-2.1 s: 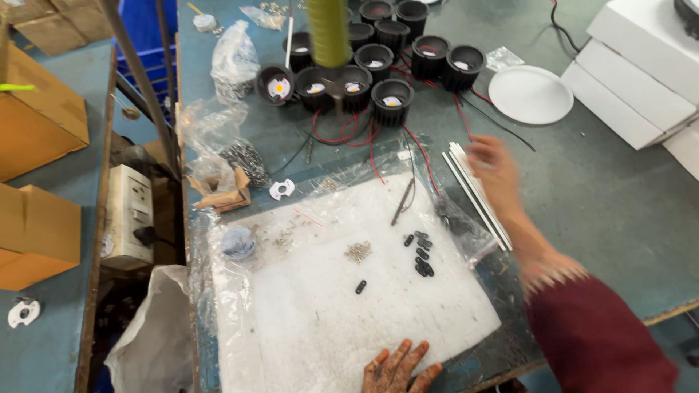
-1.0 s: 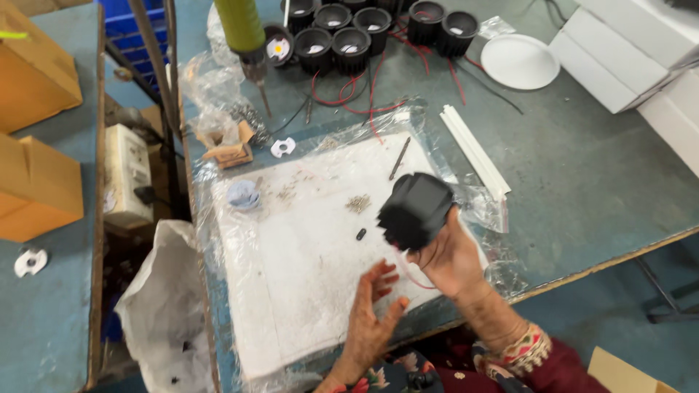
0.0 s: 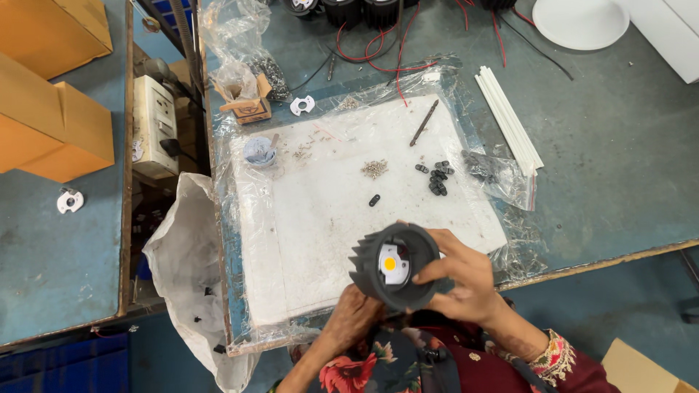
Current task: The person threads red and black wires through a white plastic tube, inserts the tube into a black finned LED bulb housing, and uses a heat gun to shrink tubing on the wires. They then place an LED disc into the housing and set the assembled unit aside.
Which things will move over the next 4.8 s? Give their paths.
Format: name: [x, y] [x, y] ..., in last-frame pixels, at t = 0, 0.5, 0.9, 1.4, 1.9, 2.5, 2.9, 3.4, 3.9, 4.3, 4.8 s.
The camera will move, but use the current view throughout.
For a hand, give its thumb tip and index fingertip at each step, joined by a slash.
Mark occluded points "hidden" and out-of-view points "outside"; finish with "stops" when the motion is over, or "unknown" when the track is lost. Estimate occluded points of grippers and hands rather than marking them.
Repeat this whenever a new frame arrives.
black finned LED housing with red and black wires: [395, 265] [403, 222] [417, 230] [411, 220] [421, 245] [424, 248] hidden hidden hidden hidden hidden
thin white plastic tube: hidden hidden hidden hidden hidden [497, 124] outside outside outside outside outside
left hand: [386, 302]/[390, 292] [301, 325]/[309, 299] [388, 343]/[401, 313] [372, 271]/[377, 243] [420, 238]/[432, 222] [448, 227]/[449, 216] [463, 218]/[472, 183] [470, 225]/[496, 184] [470, 226]/[498, 187] [479, 229]/[513, 191] [465, 228]/[515, 190]
right hand: [413, 298]/[425, 274] [438, 226]/[403, 233] [442, 273]/[453, 234] [398, 254]/[394, 241] [516, 129]/[521, 120] [507, 147]/[517, 141] [685, 140]/[671, 135] outside outside [651, 168]/[651, 151] [615, 168]/[604, 157]

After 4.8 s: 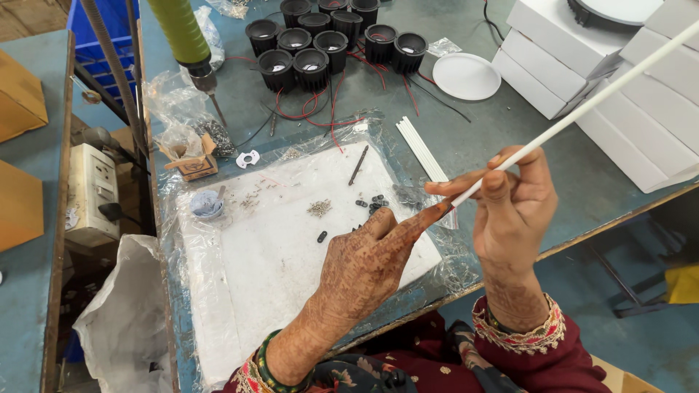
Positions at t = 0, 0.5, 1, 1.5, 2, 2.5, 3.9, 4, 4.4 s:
thin white plastic tube: [579, 112] [566, 144] [542, 150] [525, 143] [506, 163] [411, 142] [391, 234] [400, 216] [406, 223]
left hand: [407, 242]/[438, 203] [423, 236]/[420, 197] [376, 271]/[377, 236] [371, 264]/[373, 255] [373, 259]/[379, 248] [371, 261]/[378, 251] [367, 271]/[362, 263] [367, 271]/[361, 263] [363, 273]/[357, 256]
right hand: [498, 176]/[493, 170] [447, 209]/[442, 203] [418, 224]/[420, 212] [406, 236]/[409, 223] [416, 236]/[424, 224] [384, 246]/[386, 235] [368, 264]/[371, 254] [368, 262]/[372, 253] [371, 260]/[365, 250]

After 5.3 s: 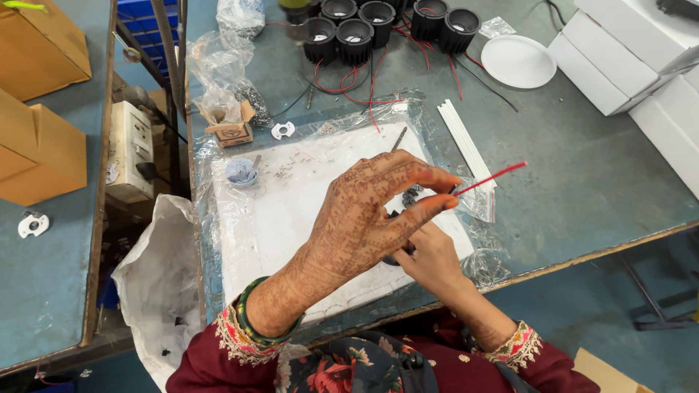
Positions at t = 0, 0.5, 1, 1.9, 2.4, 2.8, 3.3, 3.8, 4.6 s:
black finned LED housing with red and black wires: [396, 249] [402, 255] [403, 255] [405, 256] [397, 238] [396, 238] [394, 240] [521, 199] [479, 197]
thin white plastic tube: [421, 224] hidden hidden hidden [423, 214] [441, 188] [417, 203] [498, 125] [401, 188]
left hand: [449, 212]/[451, 185] [454, 201]/[447, 180] [454, 203]/[449, 183] [463, 200]/[455, 182] [494, 157]/[481, 147] [505, 113]/[495, 109] [430, 146]/[427, 143] [350, 191]/[356, 184] [457, 240]/[487, 202]
right hand: [390, 245]/[391, 226] [401, 246]/[401, 234] [401, 249]/[399, 235] [403, 250]/[399, 239] [393, 275]/[414, 243] [375, 279]/[398, 236] [378, 262]/[398, 233] [566, 224]/[547, 172] [518, 197]/[477, 181]

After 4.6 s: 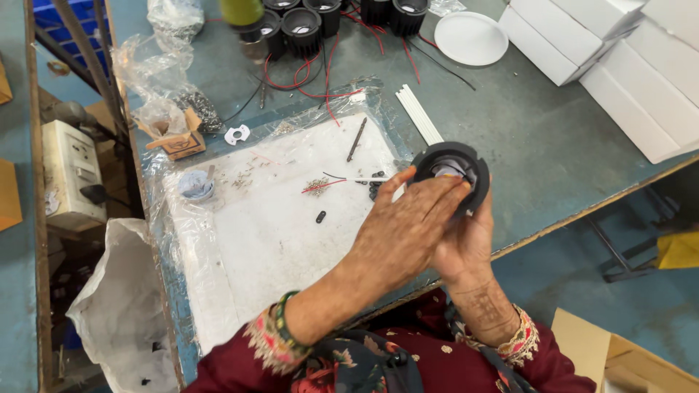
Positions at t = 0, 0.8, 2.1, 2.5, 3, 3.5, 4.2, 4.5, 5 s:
black finned LED housing with red and black wires: [450, 180] [444, 186] [374, 249] [375, 251] [371, 240] [370, 239] [371, 242] [370, 237] [481, 189]
thin white plastic tube: [371, 180] [363, 175] [389, 193] [400, 205] [399, 221] [378, 186] [374, 189] [375, 195] [401, 129]
left hand: [432, 226]/[457, 185] [437, 211]/[440, 178] [391, 212]/[404, 199] [397, 236]/[398, 218] [385, 254]/[383, 241] [389, 259]/[370, 201] [386, 251]/[362, 210] [360, 237]/[334, 200] [384, 241]/[387, 223]
right hand: [488, 176]/[446, 164] [475, 181]/[439, 171] [437, 188]/[423, 159] [409, 169]/[409, 161] [410, 187]/[415, 181] [374, 106]/[371, 104] [370, 273]/[375, 224] [371, 258]/[379, 218] [517, 180]/[460, 155]

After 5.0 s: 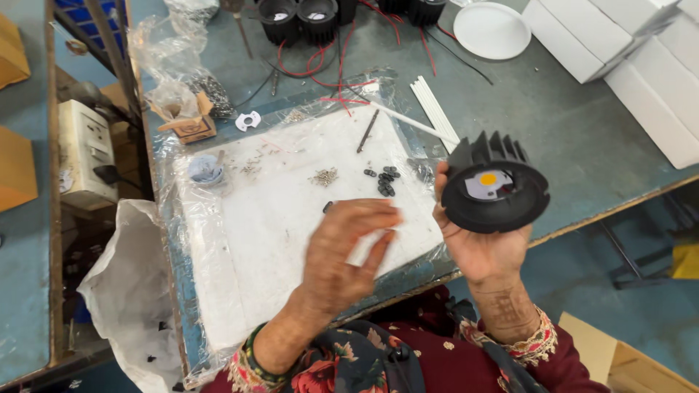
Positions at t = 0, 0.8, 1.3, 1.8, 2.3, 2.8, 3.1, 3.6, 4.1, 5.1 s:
black finned LED housing with red and black wires: [494, 188] [436, 180] [433, 194] [435, 217] [427, 211] [422, 215] [422, 218] [425, 214] [422, 217] [428, 212]
thin white plastic tube: [415, 123] [374, 161] hidden hidden hidden [358, 174] [356, 178] [358, 182] [359, 180] [351, 181]
left hand: [392, 235]/[396, 218] [433, 205]/[440, 165] [394, 209]/[412, 194] [397, 212]/[402, 212] [388, 229]/[406, 212] [400, 211]/[400, 188] [402, 214]/[400, 192] [404, 209]/[404, 187] [402, 210]/[400, 191] [414, 201]/[412, 181]
right hand: [532, 181]/[474, 152] [479, 184]/[439, 167] [466, 182]/[425, 177] [463, 197]/[422, 198] [460, 195]/[416, 194] [464, 205]/[429, 187] [465, 206]/[429, 189] [467, 201]/[428, 189] [466, 205]/[432, 186] [471, 196]/[426, 189]

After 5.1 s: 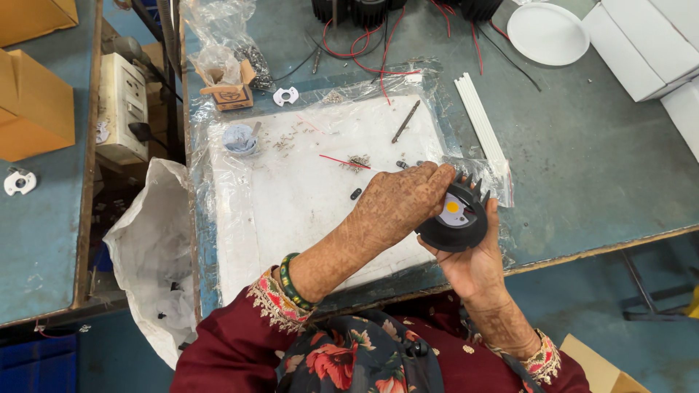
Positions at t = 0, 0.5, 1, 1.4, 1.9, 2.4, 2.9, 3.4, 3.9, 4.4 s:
black finned LED housing with red and black wires: [452, 214] [456, 216] [449, 218] [454, 212] [455, 211] [444, 222] [441, 233] stops
thin white plastic tube: [377, 171] [372, 176] [365, 181] [370, 175] [373, 175] [351, 205] [354, 217] stops
left hand: [440, 200]/[442, 179] [444, 201]/[448, 179] [442, 199]/[450, 177] [437, 205]/[442, 176] [436, 200]/[444, 178] [431, 210]/[429, 190] [428, 221]/[425, 202] stops
right hand: [500, 204]/[452, 190] [497, 201]/[449, 194] [489, 201]/[443, 198] [497, 198]/[453, 188] [501, 197]/[454, 186] [478, 207]/[433, 205] [477, 220]/[477, 209] [447, 222]/[449, 207] [449, 223]/[456, 214] [445, 219]/[452, 211]

